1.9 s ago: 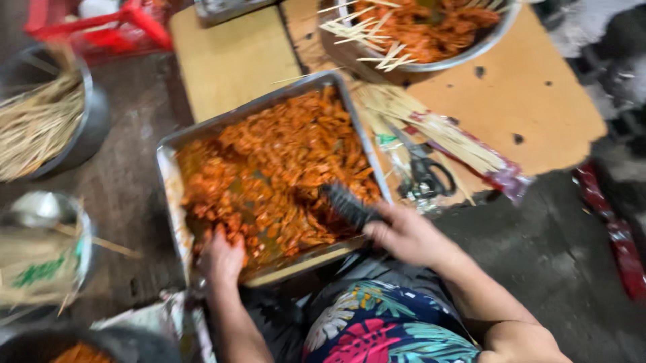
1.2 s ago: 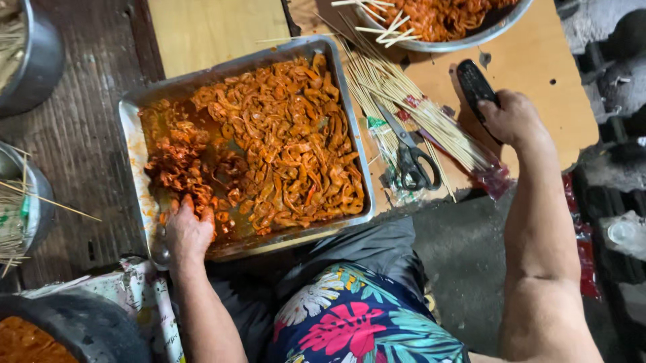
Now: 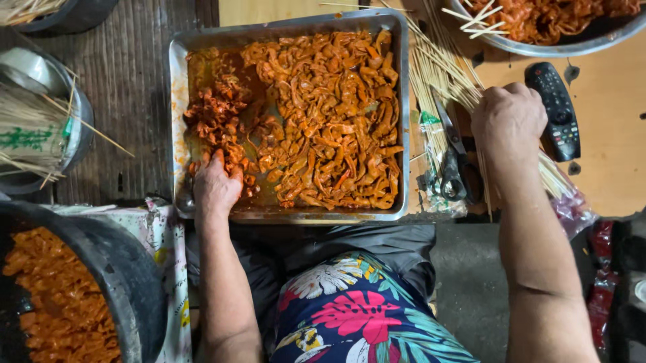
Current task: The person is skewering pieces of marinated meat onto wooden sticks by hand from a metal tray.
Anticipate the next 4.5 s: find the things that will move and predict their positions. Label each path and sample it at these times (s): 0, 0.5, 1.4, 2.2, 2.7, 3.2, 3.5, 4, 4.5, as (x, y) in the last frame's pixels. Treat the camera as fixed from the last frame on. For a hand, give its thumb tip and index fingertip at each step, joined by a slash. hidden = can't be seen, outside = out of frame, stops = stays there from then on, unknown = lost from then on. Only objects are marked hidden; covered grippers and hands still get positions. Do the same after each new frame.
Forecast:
small bunch of wooden skewers: (466, 93) (407, 93) (375, 214) (321, 203) (315, 208) (316, 211) (311, 213) (308, 207) (310, 200)
left hand: (240, 167)/(219, 149) (237, 170)/(218, 154) (268, 100)/(268, 76) (255, 161)/(255, 140) (254, 165)/(257, 157) (261, 175)/(262, 168) (256, 176)/(259, 169) (260, 189)/(253, 183) (213, 174)/(214, 164)
right hand: (485, 100)/(486, 103) (373, 95)/(371, 90) (380, 180)/(372, 180) (321, 214)/(321, 215) (318, 220)/(318, 221) (319, 222)/(320, 225) (315, 224)/(316, 226) (311, 219)/(313, 223) (314, 212)/(315, 215)

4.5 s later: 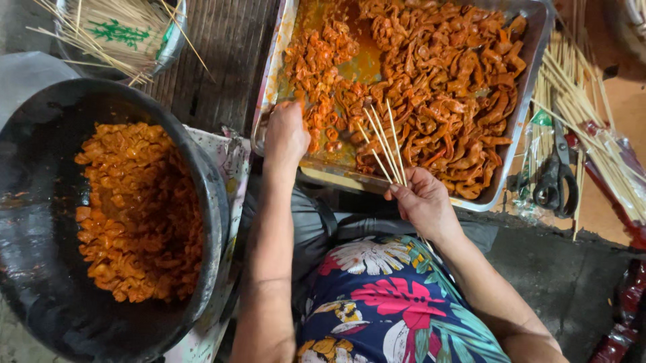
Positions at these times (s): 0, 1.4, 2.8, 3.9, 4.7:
small bunch of wooden skewers: (395, 173) (365, 172) (380, 171) stops
curled piece of marinated meat: hidden hidden (327, 108) (325, 120) (325, 129)
left hand: (297, 123)/(301, 114) (329, 128)/(330, 120) (323, 104)/(319, 88) (323, 125)/(328, 105) (318, 138)/(331, 117)
right hand: (394, 187)/(396, 189) (363, 188)/(363, 188) (381, 185)/(381, 187) (389, 184)/(387, 180) (386, 190)/(384, 192)

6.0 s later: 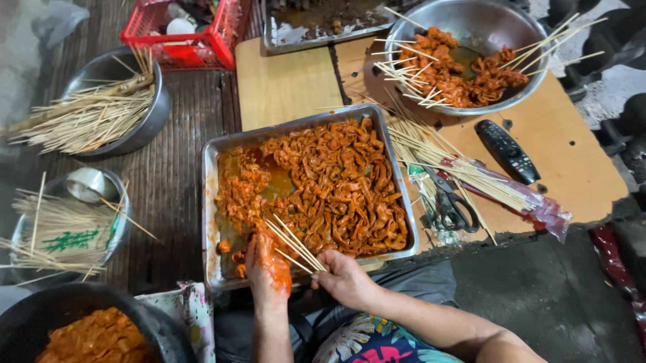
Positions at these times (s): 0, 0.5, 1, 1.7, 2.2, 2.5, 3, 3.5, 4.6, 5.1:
small bunch of wooden skewers: (309, 260) (313, 243) (378, 212) (352, 224) (341, 228) (333, 240) (321, 249) (314, 251) (293, 256) (305, 249)
curled piece of marinated meat: (268, 247) (313, 224) (357, 202) (332, 217) (320, 223) (315, 238) (299, 250) (291, 253) (267, 252) (285, 248)
left hand: (259, 238)/(264, 230) (279, 224)/(279, 212) (301, 177)/(293, 170) (295, 181)/(296, 169) (293, 204)/(290, 193) (282, 219)/(278, 207) (259, 254)/(262, 245) (227, 229)/(223, 220) (232, 233)/(229, 228) (243, 227)/(256, 219)
right hand: (313, 274)/(313, 272) (323, 265)/(322, 274) (374, 227)/(373, 233) (352, 238)/(349, 239) (342, 245)/(343, 253) (339, 257)/(337, 262) (327, 264)/(327, 270) (320, 267)/(319, 272) (295, 270)/(293, 274) (310, 265)/(307, 268)

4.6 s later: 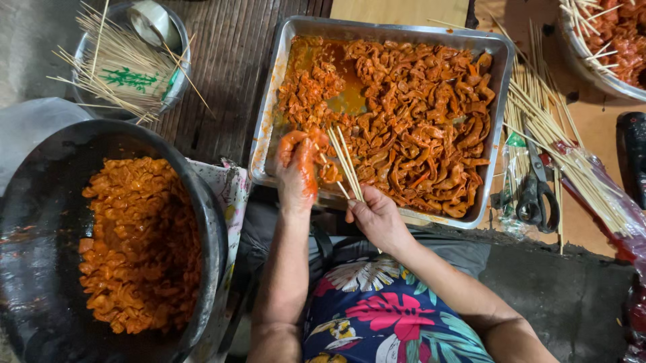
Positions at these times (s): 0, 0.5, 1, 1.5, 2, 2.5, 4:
small bunch of wooden skewers: (354, 188) (367, 185) (372, 191) (373, 188) (373, 195) (361, 191) (445, 193)
curled piece of marinated meat: (330, 173) (347, 176) (351, 185) (352, 181) (351, 186) (343, 189) (422, 180)
left hand: (304, 141)/(302, 134) (314, 139)/(329, 136) (308, 133)/(311, 126) (311, 145)/(319, 129) (306, 149)/(314, 138) (314, 161)/(320, 152) (401, 130)/(407, 119)
right hand: (351, 202)/(347, 204) (366, 203)/(362, 205) (372, 212)/(366, 212) (373, 207)/(368, 211) (376, 210)/(370, 207) (369, 213)/(364, 216) (440, 213)/(433, 214)

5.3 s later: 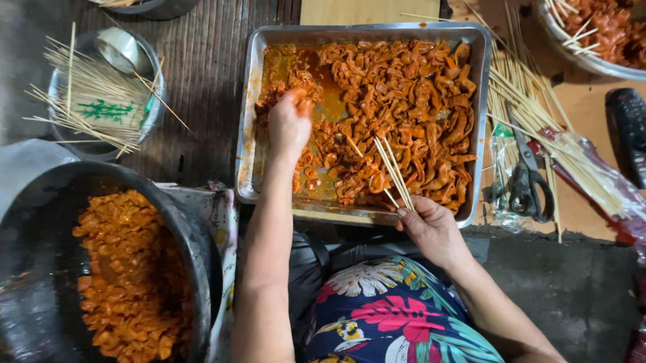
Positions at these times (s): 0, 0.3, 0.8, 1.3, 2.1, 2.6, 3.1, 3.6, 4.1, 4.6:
small bunch of wooden skewers: (401, 188) (370, 186) (358, 184) (353, 183) (354, 197) (358, 200) (345, 201) (340, 195) (340, 193) (382, 191)
curled piece of marinated meat: (378, 183) (348, 184) (335, 185) (330, 184) (331, 195) (333, 195) (323, 199) (316, 188) (317, 185) hidden
left hand: (306, 103)/(303, 89) (298, 130)/(299, 118) (304, 153)/(308, 142) (293, 165)/(304, 173) (283, 155)/(280, 142) (283, 173)/(289, 150) (281, 183)/(281, 158) (269, 167)/(265, 147) (310, 162)/(307, 157) (329, 161)/(317, 139)
right hand: (401, 211)/(395, 214) (376, 212)/(368, 211) (361, 211)/(357, 217) (356, 207)/(351, 211) (356, 220)/(349, 220) (360, 217)/(353, 219) (350, 221)/(343, 223) (341, 210)/(340, 222) (337, 208)/(339, 221) (389, 218)/(384, 219)

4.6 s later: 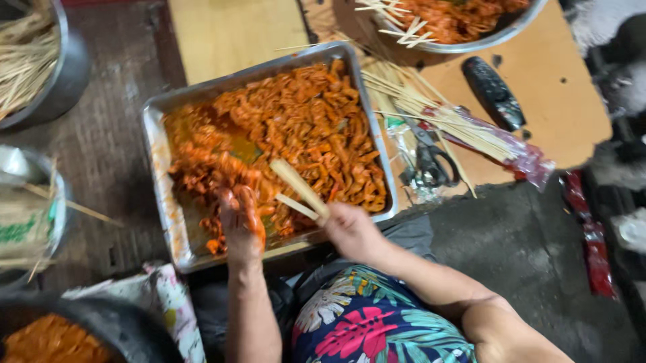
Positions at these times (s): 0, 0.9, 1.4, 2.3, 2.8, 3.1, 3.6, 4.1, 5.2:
small bunch of wooden skewers: (309, 198) hidden hidden (380, 173) (320, 212) (313, 219) (304, 223) (299, 214) (287, 215)
left hand: (246, 188)/(229, 172) (240, 211)/(230, 201) (246, 204)/(237, 194) (259, 143)/(258, 137) (241, 187)/(239, 179) (233, 192)/(229, 190) (232, 202)/(229, 193) (246, 208)/(243, 197) (209, 183)/(204, 175)

